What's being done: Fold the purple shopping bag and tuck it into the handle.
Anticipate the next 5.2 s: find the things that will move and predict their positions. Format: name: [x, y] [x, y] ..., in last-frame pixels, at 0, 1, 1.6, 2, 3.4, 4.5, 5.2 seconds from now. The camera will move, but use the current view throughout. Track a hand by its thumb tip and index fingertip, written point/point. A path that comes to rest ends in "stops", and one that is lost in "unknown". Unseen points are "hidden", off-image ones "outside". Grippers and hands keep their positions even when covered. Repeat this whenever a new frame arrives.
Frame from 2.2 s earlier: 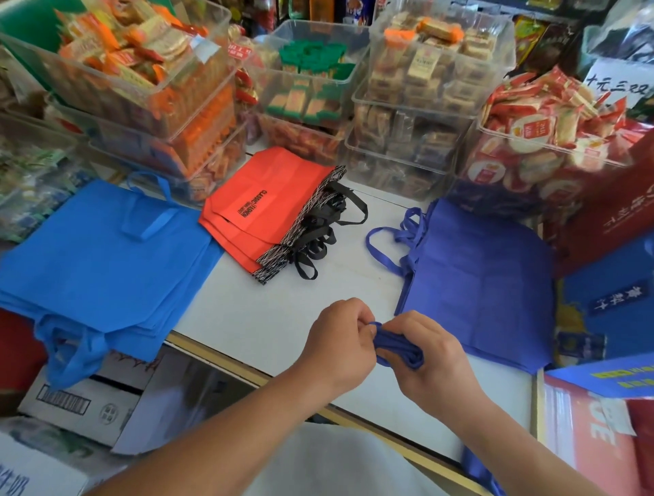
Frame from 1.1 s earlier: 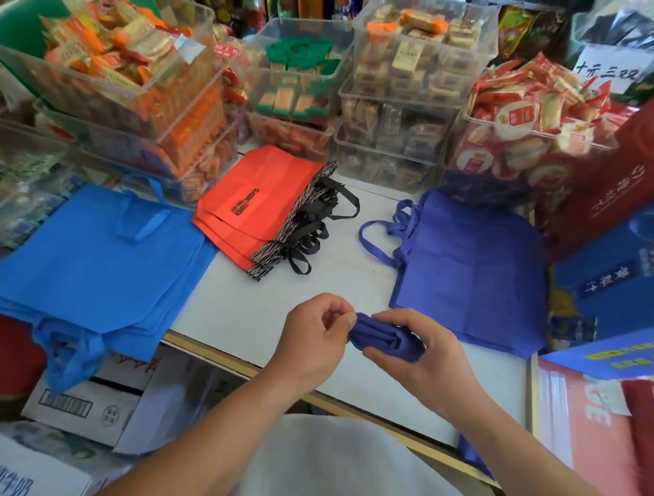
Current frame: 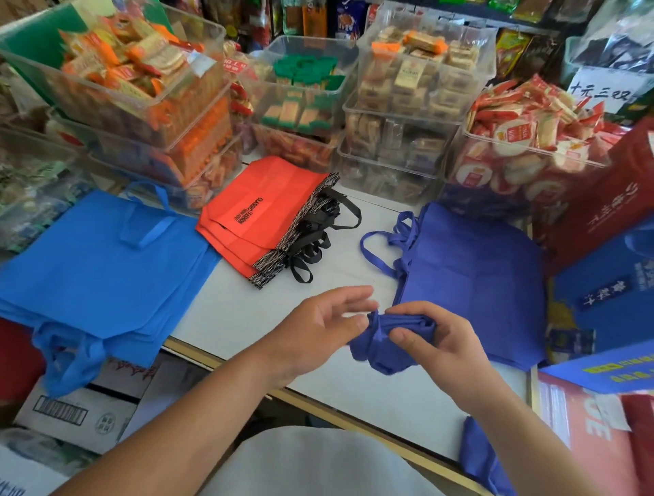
folded purple shopping bag: [388, 341] [378, 344] [384, 355] [384, 315] [391, 324] [360, 328] [349, 346]
left hand: [361, 319]/[375, 297] [356, 304]/[362, 305] [364, 313]/[365, 313] [364, 313]/[360, 293] [360, 309]/[359, 307] [356, 334]/[352, 338] [346, 375]/[339, 355]
right hand: [392, 331]/[391, 315] [391, 309]/[379, 302] [383, 323]/[379, 316] [380, 318]/[387, 285] [385, 339]/[392, 312] [384, 319]/[371, 314] [363, 360]/[362, 337]

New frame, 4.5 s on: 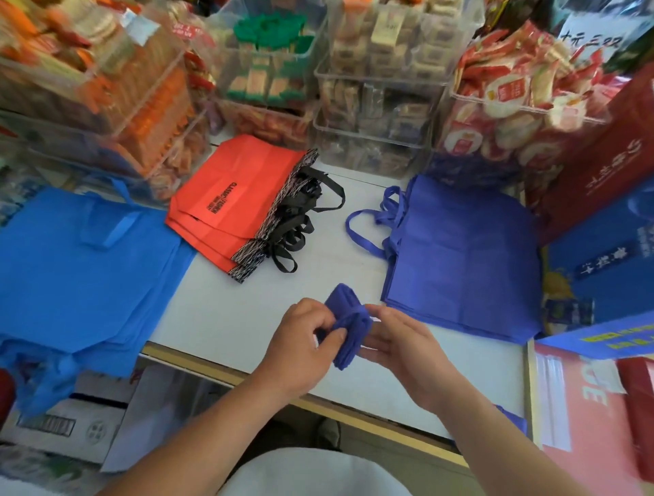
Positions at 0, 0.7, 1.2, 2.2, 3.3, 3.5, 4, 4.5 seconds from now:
folded purple shopping bag: [347, 323] [340, 336] [337, 340] [336, 354] [351, 344] [362, 348] [364, 333] [365, 340]
left hand: [343, 330]/[339, 335] [339, 367]/[329, 347] [332, 365]/[328, 353] [321, 359]/[326, 337] [340, 335]/[338, 330] [333, 338]/[342, 340] [324, 322]/[328, 316] [349, 331]/[350, 304]
right hand: [373, 312]/[358, 306] [355, 349]/[353, 325] [352, 342]/[355, 349] [343, 382]/[340, 348] [351, 350]/[348, 325] [359, 348]/[360, 328] [371, 322]/[380, 318] [364, 332]/[362, 321]

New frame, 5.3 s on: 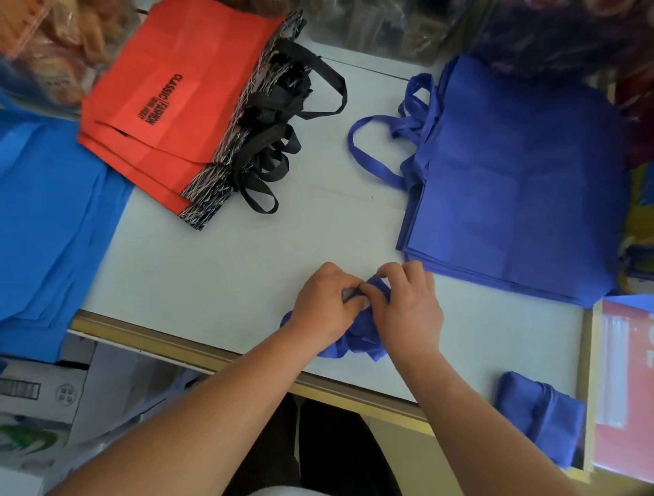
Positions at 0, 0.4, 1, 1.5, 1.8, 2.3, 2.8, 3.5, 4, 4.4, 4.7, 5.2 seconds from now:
folded purple shopping bag: [360, 327] [348, 332] [344, 330] [339, 324] [348, 321] [353, 328] [378, 370] [433, 396] [456, 382] [437, 423] [445, 398] [467, 374]
left hand: [365, 295]/[366, 288] [304, 369]/[302, 349] [282, 344]/[269, 321] [280, 309]/[283, 293] [286, 306]/[292, 304] [297, 278]/[291, 301] [337, 313]/[329, 327] [404, 365]/[403, 353] [426, 351]/[405, 358] [406, 376]/[403, 381] [380, 370]/[396, 347] [383, 277]/[389, 243]
right hand: [370, 281]/[380, 278] [368, 294]/[374, 295] [322, 328]/[373, 289] [328, 323]/[373, 289] [355, 322]/[373, 288] [358, 317]/[384, 338] [370, 399]/[378, 371] [392, 407]/[437, 368] [428, 387]/[470, 357] [412, 422]/[421, 380] [430, 418]/[424, 395] [460, 368]/[468, 356]

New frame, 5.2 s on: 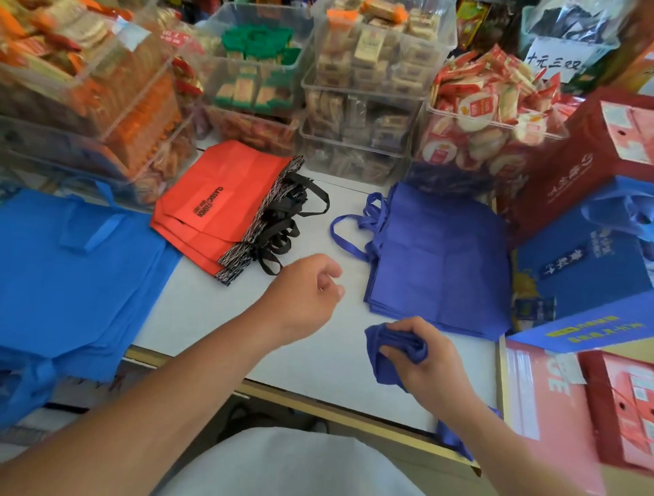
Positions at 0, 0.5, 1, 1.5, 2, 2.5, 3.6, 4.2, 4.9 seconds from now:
folded purple shopping bag: [391, 351] [384, 311] [382, 306] [504, 341] [565, 369] [526, 366] [554, 336] [540, 341] [558, 331]
left hand: [344, 290]/[347, 277] [358, 304]/[354, 289] [359, 299]/[362, 273] [483, 321]/[478, 301] [547, 344]/[530, 321] [489, 357]/[482, 347] [511, 335]/[508, 335] [491, 334]/[492, 335] [527, 354]/[517, 335]
right hand: [390, 351]/[389, 337] [378, 309]/[389, 296] [386, 307]/[396, 285] [492, 333]/[499, 326] [543, 361]/[542, 352] [521, 366]/[521, 361] [534, 338]/[555, 334] [527, 340]/[545, 347] [521, 345]/[539, 325]

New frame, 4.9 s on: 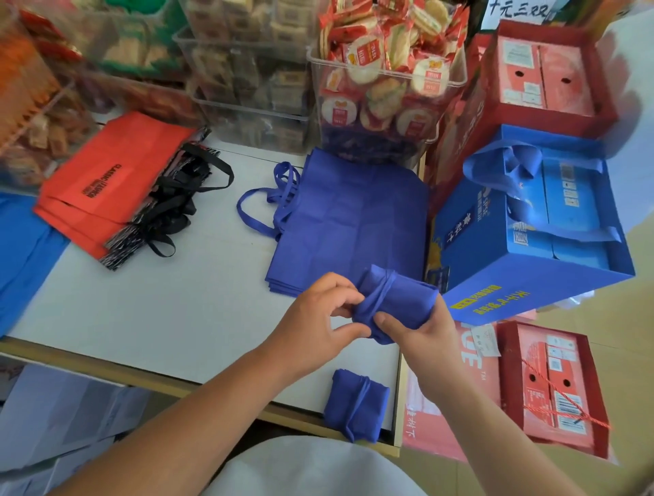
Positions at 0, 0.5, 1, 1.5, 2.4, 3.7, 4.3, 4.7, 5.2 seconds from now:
folded purple shopping bag: [394, 302] [387, 287] [377, 305] [375, 322] [376, 340] [365, 350] stops
purple shopping bag: [352, 221] [352, 221] [352, 221] [352, 221] [352, 221] [352, 221] [356, 228] [345, 228] [251, 257]
left hand: [372, 329]/[366, 308] [372, 315]/[364, 323] [362, 313]/[356, 278] [372, 325]/[365, 299] [337, 370]/[326, 357] [278, 274]/[268, 270] [296, 270]/[278, 278] [261, 236]/[255, 238] [156, 252]/[152, 231]
right hand: [380, 318]/[402, 296] [372, 302]/[394, 288] [391, 301]/[381, 289] [390, 311]/[385, 302] [390, 342]/[394, 325] [337, 293]/[343, 289] [337, 285]/[342, 286] [340, 265]/[342, 274] [235, 297]/[249, 292]

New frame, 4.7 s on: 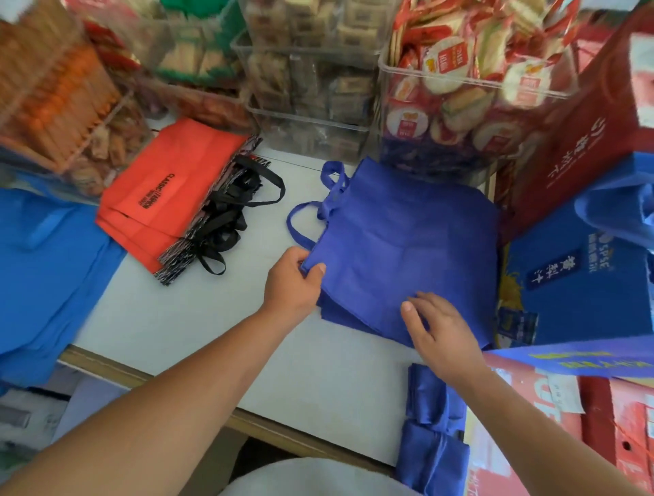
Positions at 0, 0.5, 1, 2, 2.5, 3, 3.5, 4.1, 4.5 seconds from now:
purple shopping bag: [405, 254] [294, 278] [285, 310] [255, 357] [274, 355] [263, 351] [258, 342] [270, 345] [269, 347]
left hand: [317, 265]/[311, 267] [208, 275]/[204, 251] [202, 371]/[216, 337] [182, 279]/[187, 279] [214, 364]/[225, 346] [194, 375]/[200, 359] [196, 328]/[190, 325] [207, 364]/[224, 343] [207, 359]/[223, 322]
right hand: [406, 305]/[403, 309] [286, 327]/[298, 318] [260, 373]/[280, 354] [326, 379]/[325, 380] [334, 360]/[356, 349] [268, 368]/[293, 337] [289, 381]/[300, 377] [323, 338]/[336, 349] [316, 343]/[330, 343]

